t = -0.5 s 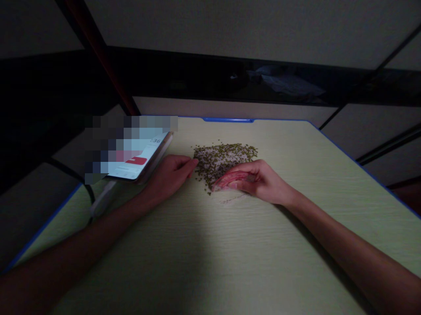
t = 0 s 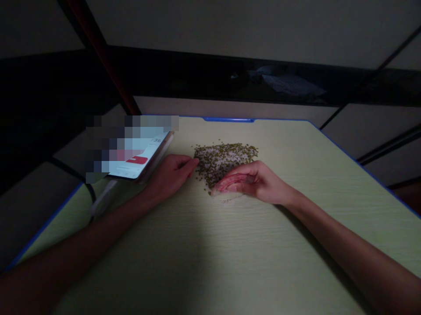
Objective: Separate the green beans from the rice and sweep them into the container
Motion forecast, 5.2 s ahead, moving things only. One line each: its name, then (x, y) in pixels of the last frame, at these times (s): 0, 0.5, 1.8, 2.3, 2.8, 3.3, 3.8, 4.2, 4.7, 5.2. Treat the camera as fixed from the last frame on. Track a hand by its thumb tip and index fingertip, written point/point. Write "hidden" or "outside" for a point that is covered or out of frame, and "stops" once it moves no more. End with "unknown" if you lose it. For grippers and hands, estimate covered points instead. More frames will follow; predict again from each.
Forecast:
clear plastic protractor: (224, 186) (224, 201) (227, 243) (286, 231) (265, 165) (258, 167) (245, 186) (265, 220) (301, 257) (309, 207)
small bunch of white rice grains: (232, 199) (235, 206) hidden (272, 230) (274, 218) (274, 218) (274, 218) (280, 232) (320, 275) (327, 280)
right hand: (227, 192)/(217, 188) (235, 208)/(224, 209) (234, 231)/(227, 264) (294, 238)/(306, 265) (271, 166)/(267, 154) (258, 168)/(253, 158) (251, 185)/(241, 175) (270, 217)/(254, 206) (304, 251)/(283, 238) (315, 207)/(307, 193)

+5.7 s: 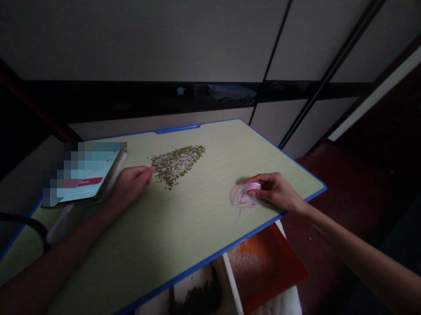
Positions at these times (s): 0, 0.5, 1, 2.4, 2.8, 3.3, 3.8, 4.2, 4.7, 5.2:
clear plastic protractor: (245, 196) (233, 200) (232, 209) (243, 201) (252, 211) (258, 214) (261, 214) (264, 210) (262, 211) (265, 217)
small bunch of white rice grains: (240, 213) (240, 213) (237, 217) (248, 211) (258, 220) (263, 225) (266, 225) (272, 222) (268, 221) (270, 228)
right hand: (248, 195)/(245, 187) (233, 192)/(245, 187) (231, 201)/(240, 195) (242, 191)/(236, 192) (250, 201)/(243, 201) (255, 205)/(249, 204) (258, 203)/(251, 203) (262, 199)/(255, 197) (260, 202)/(251, 199) (262, 208)/(254, 205)

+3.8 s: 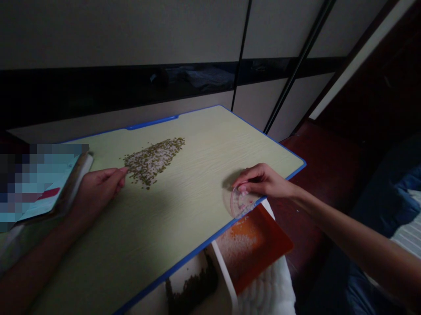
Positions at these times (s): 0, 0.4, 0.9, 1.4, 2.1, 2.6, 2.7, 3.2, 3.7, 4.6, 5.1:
clear plastic protractor: (243, 201) (246, 196) (244, 198) (247, 203) (234, 177) (210, 157) (206, 151) (199, 131) (189, 139) (192, 139) (193, 140)
right hand: (239, 190)/(233, 192) (243, 186)/(236, 185) (241, 189)/(233, 187) (243, 195)/(236, 193) (237, 165)/(233, 165) (209, 146)/(214, 152) (205, 139)/(211, 147) (199, 123)/(206, 131) (191, 129)/(198, 136) (188, 131)/(196, 136) (188, 133)/(197, 137)

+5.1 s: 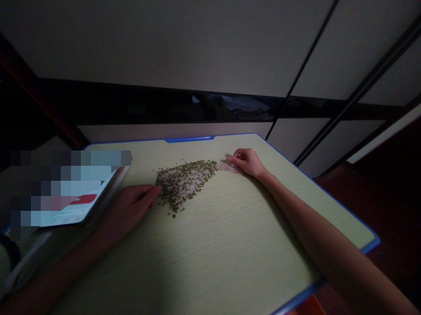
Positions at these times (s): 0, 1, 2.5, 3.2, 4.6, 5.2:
clear plastic protractor: (230, 165) (225, 167) (224, 175) (221, 176) (217, 184) (215, 185)
small bunch of green beans: hidden (216, 170) (215, 180) (214, 181) (212, 190) (209, 192)
right hand: (227, 158)/(234, 163) (222, 158)/(229, 164) (221, 167)/(230, 172) (218, 167)/(227, 173) (212, 174)/(222, 179) (210, 176)/(220, 180)

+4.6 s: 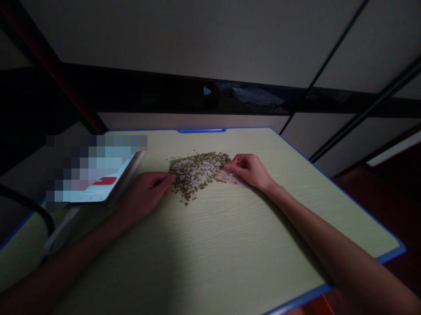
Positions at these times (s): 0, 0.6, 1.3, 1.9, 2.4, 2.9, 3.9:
clear plastic protractor: (228, 176) (226, 177) (223, 178) (222, 182) (221, 183) (221, 183) (213, 187)
small bunch of green beans: (222, 181) (220, 183) (218, 185) (217, 189) (216, 191) (216, 191) (210, 194)
right hand: (224, 166)/(233, 171) (221, 167)/(231, 172) (219, 169)/(228, 174) (217, 173)/(226, 178) (215, 173)/(226, 178) (214, 172)/(225, 176) (205, 175)/(218, 180)

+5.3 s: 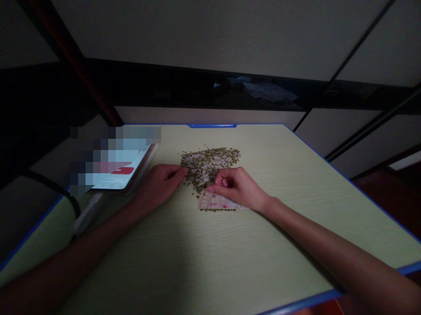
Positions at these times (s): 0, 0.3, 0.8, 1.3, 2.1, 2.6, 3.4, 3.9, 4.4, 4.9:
clear plastic protractor: (219, 200) (211, 218) (204, 253) (252, 213) (249, 264) (223, 275) (197, 272) outside outside outside
small bunch of green beans: (218, 210) (215, 229) (215, 263) (221, 267) (220, 268) (208, 282) (200, 291) outside outside outside
right hand: (206, 190)/(219, 192) (198, 208)/(215, 208) (188, 243)/(206, 239) (242, 196)/(248, 198) (248, 255)/(249, 238) (223, 267)/(219, 247) (198, 261)/(185, 252) (198, 300)/(182, 292) (198, 302)/(182, 293) (198, 307)/(183, 294)

